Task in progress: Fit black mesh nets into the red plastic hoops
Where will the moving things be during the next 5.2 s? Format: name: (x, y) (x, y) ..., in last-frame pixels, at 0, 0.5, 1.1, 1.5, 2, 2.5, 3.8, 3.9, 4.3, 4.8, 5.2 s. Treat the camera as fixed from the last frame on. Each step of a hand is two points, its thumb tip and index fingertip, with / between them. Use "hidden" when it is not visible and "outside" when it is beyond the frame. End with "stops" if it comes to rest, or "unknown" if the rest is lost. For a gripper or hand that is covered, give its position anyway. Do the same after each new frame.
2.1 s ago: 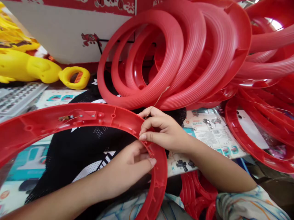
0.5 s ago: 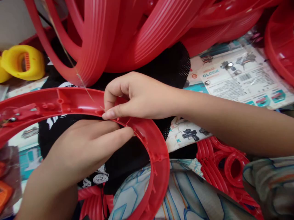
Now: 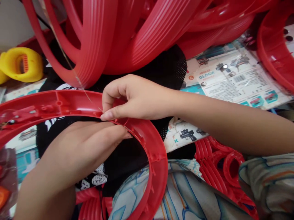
red plastic hoop half: (76, 160) (77, 160) (79, 159) (75, 160) (34, 161) (4, 176) hidden hidden hidden outside outside
left hand: (118, 134)/(122, 137) (125, 132)/(124, 139) (126, 131)/(120, 138) (129, 133)/(123, 135) (143, 133)/(144, 135) (139, 115)/(152, 123) (139, 132)/(154, 111) (135, 127)/(150, 108) (123, 120)/(140, 104) (138, 125)/(144, 128) (146, 141)/(152, 140)
right hand: (99, 118)/(109, 117) (100, 120)/(110, 117) (101, 118)/(110, 116) (102, 117)/(110, 116) (98, 111)/(108, 108) (90, 114)/(94, 114) (83, 126)/(96, 121) (79, 121)/(93, 117) unknown

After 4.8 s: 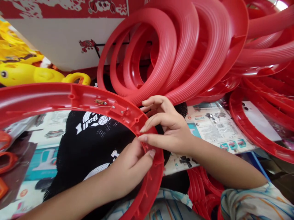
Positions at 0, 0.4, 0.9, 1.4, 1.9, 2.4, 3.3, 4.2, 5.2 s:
red plastic hoop half: (69, 158) (76, 158) (76, 162) (80, 159) (74, 165) (80, 167) (70, 161) (62, 161) (75, 162)
left hand: (154, 146)/(155, 149) (158, 158)/(158, 159) (163, 165)/(166, 157) (158, 151)/(162, 144) (152, 154)/(151, 151) (158, 165)/(161, 164) (159, 153)/(165, 143) (148, 146)/(151, 143) (154, 154)/(156, 153)
right hand: (138, 141)/(143, 137) (141, 146)/(142, 142) (142, 146)/(143, 142) (141, 146)/(144, 142) (138, 144)/(138, 137) (136, 144)/(138, 142) (143, 134)/(148, 129) (138, 139)/(137, 136) (145, 139)/(137, 136)

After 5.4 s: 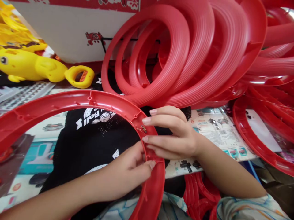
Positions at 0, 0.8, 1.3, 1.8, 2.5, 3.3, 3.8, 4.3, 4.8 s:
red plastic hoop half: (76, 162) (65, 155) (62, 156) (49, 158) (90, 161) (118, 168) (113, 169) (110, 176) (127, 166)
left hand: (159, 157)/(161, 154) (155, 150)/(160, 140) (153, 145)/(156, 134) (151, 134)/(151, 131) (105, 110)/(104, 113) unknown
right hand: (152, 146)/(147, 141) (148, 157)/(137, 138) (145, 154)/(136, 133) (137, 179)/(130, 121) (166, 132)/(150, 105) (167, 131)/(148, 112) (169, 133)/(151, 111) (168, 135)/(147, 116) (169, 136)/(142, 121)

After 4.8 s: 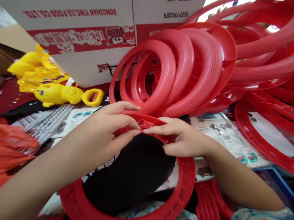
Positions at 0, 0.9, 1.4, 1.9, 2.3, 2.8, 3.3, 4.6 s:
red plastic hoop half: (129, 171) (137, 164) (139, 162) (139, 163) stops
left hand: (138, 127)/(139, 131) (132, 137)/(137, 137) (127, 136)/(133, 137) (130, 134)/(135, 136) (130, 134)/(133, 136) (132, 132)/(139, 134) (130, 133)/(135, 134) (128, 140)/(138, 134)
right hand: (166, 143)/(141, 131) (162, 147)/(136, 136) (162, 147)/(139, 139) (160, 143)/(137, 137) (157, 144)/(137, 135) (156, 143)/(137, 135) (157, 143)/(137, 135) (159, 141)/(138, 135)

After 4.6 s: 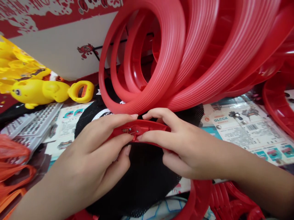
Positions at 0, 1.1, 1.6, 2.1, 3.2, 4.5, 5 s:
red plastic hoop half: (138, 180) (138, 180) (64, 158) (124, 188) (134, 174) (132, 187) (132, 187)
left hand: (124, 146)/(136, 136) (120, 144)/(133, 139) (108, 144)/(110, 136) (2, 132)/(44, 120) (9, 104)/outside unknown
right hand: (166, 144)/(137, 139) (166, 144)/(136, 139) (193, 121)/(197, 90) (178, 153)/(147, 136) (162, 134)/(148, 120) unknown

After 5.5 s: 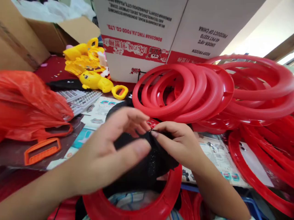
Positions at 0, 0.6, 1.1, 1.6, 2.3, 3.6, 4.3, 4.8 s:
red plastic hoop half: (133, 177) (133, 177) (133, 177) (133, 177) (133, 177) (134, 144) (137, 145) (141, 146)
black mesh net with white logo: (149, 156) (145, 172) (143, 158) (144, 164) (137, 152) stops
right hand: (151, 132)/(150, 135) (145, 165)/(146, 167) (153, 129)/(151, 134) (145, 134)/(143, 137) (145, 127)/(139, 125) (148, 125)/(144, 124) (150, 125)/(145, 125) (150, 126)/(146, 127)

